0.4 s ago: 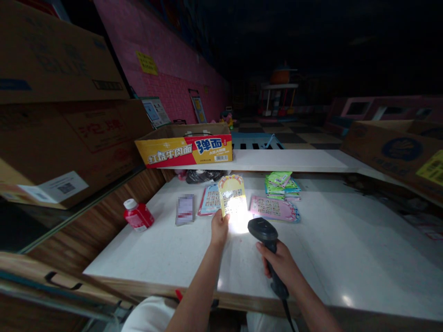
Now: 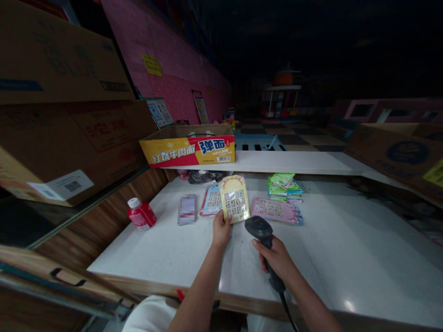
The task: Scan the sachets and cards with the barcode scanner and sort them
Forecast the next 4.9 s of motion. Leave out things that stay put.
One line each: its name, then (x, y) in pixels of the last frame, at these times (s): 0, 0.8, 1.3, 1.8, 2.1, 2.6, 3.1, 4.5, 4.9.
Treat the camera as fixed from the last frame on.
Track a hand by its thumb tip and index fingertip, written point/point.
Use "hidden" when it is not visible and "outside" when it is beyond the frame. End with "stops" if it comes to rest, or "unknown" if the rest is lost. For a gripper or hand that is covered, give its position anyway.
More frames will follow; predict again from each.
black barcode scanner: (264, 244) (332, 228) (332, 227) (332, 226) (333, 226) (333, 227) (333, 229) (300, 230) (275, 247)
yellow sticker card pack: (237, 200) (241, 199) (269, 211) (275, 208) (276, 208) stops
light blue sticker card pack: (213, 199) (213, 199) (213, 199) (213, 199) (213, 199) (213, 199) (213, 199) (233, 195) (233, 195)
right hand: (253, 240)/(258, 247) (330, 217)/(323, 219) (332, 216)/(327, 219) (331, 217)/(327, 218) (331, 217)/(327, 218) (332, 219)/(328, 219) (330, 221)/(327, 220) (289, 225)/(291, 229) (262, 244)/(267, 250)

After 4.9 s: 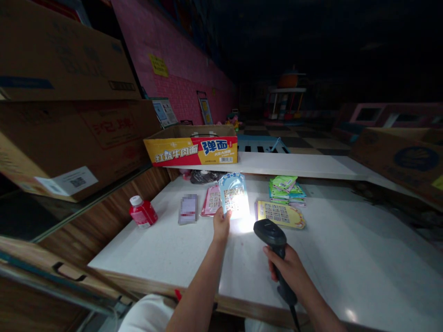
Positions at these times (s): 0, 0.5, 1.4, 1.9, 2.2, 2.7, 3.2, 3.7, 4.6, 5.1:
black barcode scanner: (275, 251) (272, 249) (335, 230) (332, 229) (332, 228) (332, 228) (332, 230) (333, 232) (333, 233) (285, 239)
light blue sticker card pack: (234, 196) (234, 196) (239, 196) (269, 210) (275, 212) (278, 210) stops
pink sticker card pack: (212, 200) (212, 200) (212, 200) (212, 200) (212, 200) (212, 200) (212, 200) (219, 201) (231, 194) (230, 194)
left hand: (232, 210)/(232, 207) (232, 210)/(231, 206) (235, 210)/(234, 207) (254, 195)/(248, 197) (258, 208)/(255, 202) (270, 220)/(266, 210) (234, 209)/(233, 203) (227, 216)/(223, 212) (229, 210)/(227, 208) (227, 211)/(225, 209)
right hand: (262, 247)/(267, 253) (260, 244)/(265, 251) (335, 223)/(328, 221) (331, 221)/(326, 219) (331, 220)/(326, 219) (331, 220)/(326, 220) (331, 223)/(325, 221) (331, 225)/(326, 222) (331, 225)/(325, 224) (274, 233)/(276, 237)

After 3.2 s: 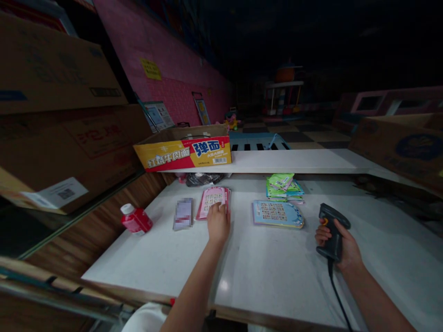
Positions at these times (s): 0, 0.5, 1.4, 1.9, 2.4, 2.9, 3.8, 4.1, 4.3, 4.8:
black barcode scanner: (332, 230) (333, 232) (333, 233) (281, 243) (261, 255) (279, 244) (339, 227) stops
pink sticker card pack: (214, 201) (217, 204) (228, 196) (226, 196) (226, 196) (225, 197) (242, 204) (266, 214) (271, 211) (276, 210)
left hand: (229, 212)/(228, 206) (222, 220)/(218, 216) (223, 214)/(222, 211) (221, 215)/(220, 212) (221, 216)/(219, 214) (221, 215)/(219, 214) (227, 212)/(224, 210) (244, 200)/(243, 205) (251, 202)/(247, 204) (264, 221)/(262, 210)
right hand: (330, 222)/(325, 220) (331, 224)/(325, 221) (330, 225)/(324, 223) (268, 237)/(272, 241) (248, 250)/(254, 260) (268, 237)/(271, 241) (341, 219)/(335, 220) stops

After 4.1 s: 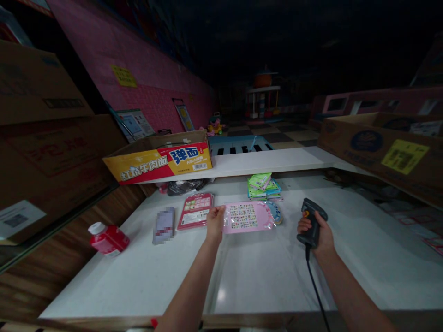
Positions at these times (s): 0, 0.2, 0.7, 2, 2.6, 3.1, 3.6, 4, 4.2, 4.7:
black barcode scanner: (311, 220) (311, 220) (310, 220) (312, 223) (312, 225) (266, 241) (249, 249) (266, 238) (290, 227) (312, 223)
pink sticker card pack: (247, 217) (252, 213) (256, 211) (252, 216) stops
red sticker card pack: (196, 210) (196, 210) (196, 210) (204, 213) (214, 203) (213, 203) (212, 204) (211, 205) (211, 205) (222, 205)
left hand: (225, 205)/(225, 210) (233, 206)/(230, 209) (246, 224)/(244, 213) (188, 230)/(183, 232) (206, 228)/(203, 221) unknown
right hand: (312, 212)/(308, 214) (312, 211)/(307, 213) (310, 212)/(305, 213) (309, 217)/(306, 217) (309, 218)/(305, 218) (254, 236)/(259, 241) (235, 247)/(244, 255) (254, 233)/(258, 237) (280, 217)/(281, 224) (310, 216)/(309, 219)

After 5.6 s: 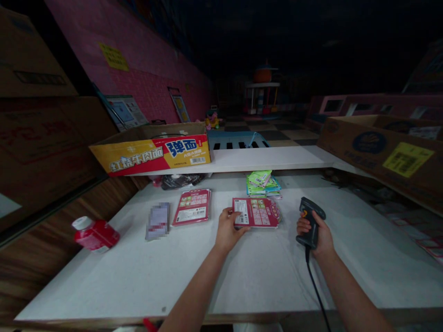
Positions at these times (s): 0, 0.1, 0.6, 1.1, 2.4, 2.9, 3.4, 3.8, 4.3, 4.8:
black barcode scanner: (310, 220) (311, 221) (311, 222) (311, 224) (245, 256) (244, 256) (267, 245) (286, 243) (280, 241) (269, 227)
red sticker card pack: (192, 206) (192, 206) (192, 206) (192, 206) (201, 204) (200, 204) (217, 207) (233, 210) (255, 211) (254, 211)
left hand: (248, 228)/(241, 213) (249, 227)/(242, 214) (229, 218)/(228, 213) (189, 219)/(175, 219) (194, 220)/(194, 217) (193, 221)/(194, 219) unknown
right hand: (310, 213)/(306, 214) (310, 213)/(306, 214) (310, 215)/(307, 216) (310, 217)/(307, 217) (230, 253)/(239, 261) (229, 253)/(238, 261) (256, 237)/(256, 241) (274, 237)/(272, 240) (269, 233)/(271, 239) (257, 224)/(260, 223)

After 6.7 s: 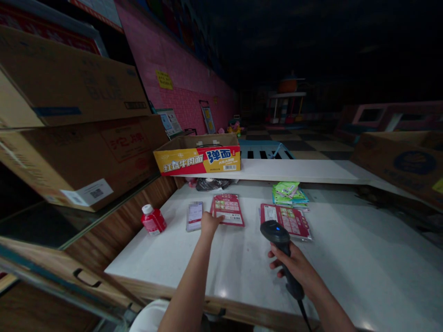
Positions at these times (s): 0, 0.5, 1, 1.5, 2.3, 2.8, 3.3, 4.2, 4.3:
black barcode scanner: (280, 250) (271, 246) (265, 245) (274, 247) (340, 247) (335, 247) (326, 248) (296, 249) (295, 249)
red sticker card pack: (226, 208) (229, 201) (229, 203) (228, 204) (283, 215) (290, 214) (288, 214) (281, 215) (281, 215)
right hand: (270, 246)/(273, 247) (260, 245)/(265, 245) (254, 241)/(259, 248) (262, 242)/(268, 247) (322, 239)/(323, 245) (320, 239)/(321, 246) (313, 241)/(315, 249) (284, 243)/(287, 250) (283, 243)/(286, 250)

